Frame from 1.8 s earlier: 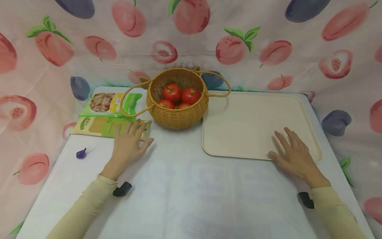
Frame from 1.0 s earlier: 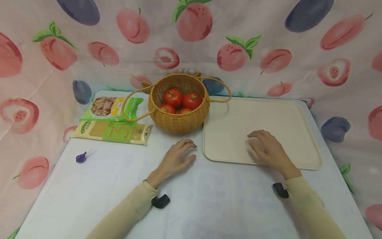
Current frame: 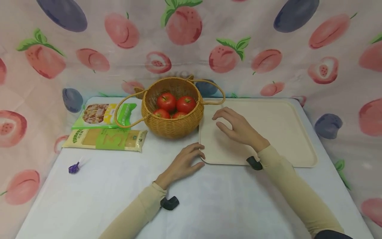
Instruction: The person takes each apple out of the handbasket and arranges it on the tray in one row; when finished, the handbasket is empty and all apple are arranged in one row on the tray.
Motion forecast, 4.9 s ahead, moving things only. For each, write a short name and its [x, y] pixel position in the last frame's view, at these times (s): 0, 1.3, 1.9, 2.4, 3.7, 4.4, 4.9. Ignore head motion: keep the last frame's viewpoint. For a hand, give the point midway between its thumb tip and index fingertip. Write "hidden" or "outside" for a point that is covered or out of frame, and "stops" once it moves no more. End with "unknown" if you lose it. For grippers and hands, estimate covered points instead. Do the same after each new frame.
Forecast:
red apple: [178, 116] [178, 116] [178, 116] [178, 116] [174, 117] [172, 115] [171, 113]
right hand: [216, 122] [180, 113] [178, 117] [177, 118] [175, 124] [172, 120] [171, 114]

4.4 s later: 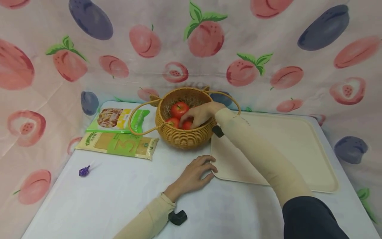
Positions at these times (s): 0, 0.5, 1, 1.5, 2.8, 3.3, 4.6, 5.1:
red apple: [187, 125] [187, 123] [190, 121] [194, 118] [210, 107] [224, 109] [238, 128] [238, 134]
right hand: [186, 130] [185, 124] [187, 122] [190, 118] [204, 102] [218, 105] [232, 125] [233, 131]

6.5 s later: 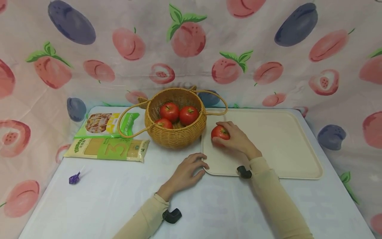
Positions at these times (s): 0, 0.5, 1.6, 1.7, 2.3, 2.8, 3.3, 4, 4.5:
right hand: [216, 131] [218, 128] [215, 114] [213, 114] [204, 113] [199, 111] [192, 112] [187, 115] [184, 116]

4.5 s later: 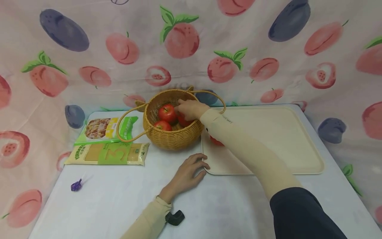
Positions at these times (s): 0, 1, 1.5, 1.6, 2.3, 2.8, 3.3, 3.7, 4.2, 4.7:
red apple: [186, 118] [184, 119] [183, 120] [183, 120] [178, 119] [177, 118] [179, 116] [181, 115] [183, 113] [190, 111]
right hand: [182, 117] [181, 121] [182, 124] [182, 124] [175, 123] [174, 121] [175, 117] [176, 116] [178, 113] [184, 110]

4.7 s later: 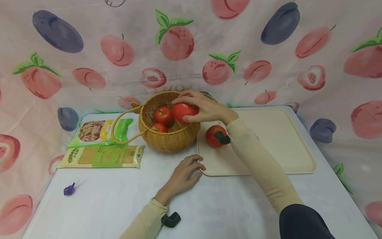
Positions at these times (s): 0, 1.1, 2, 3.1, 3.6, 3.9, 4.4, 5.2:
red apple: [185, 112] [206, 112] [223, 119] [237, 128] [237, 133] [236, 133] stops
right hand: [179, 112] [200, 112] [217, 119] [231, 127] [231, 131] [230, 132] [230, 131] [223, 119]

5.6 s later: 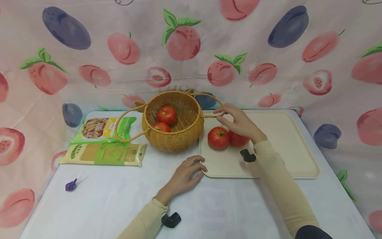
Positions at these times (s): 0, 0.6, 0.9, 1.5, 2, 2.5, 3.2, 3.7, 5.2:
red apple: [162, 128] [162, 128] [162, 128] [162, 128] [162, 128] [162, 128] [163, 129] [163, 128] [168, 124]
right hand: [217, 117] [199, 116] [193, 116] [181, 121] [170, 127] [164, 129] [162, 130] [162, 129] [166, 126]

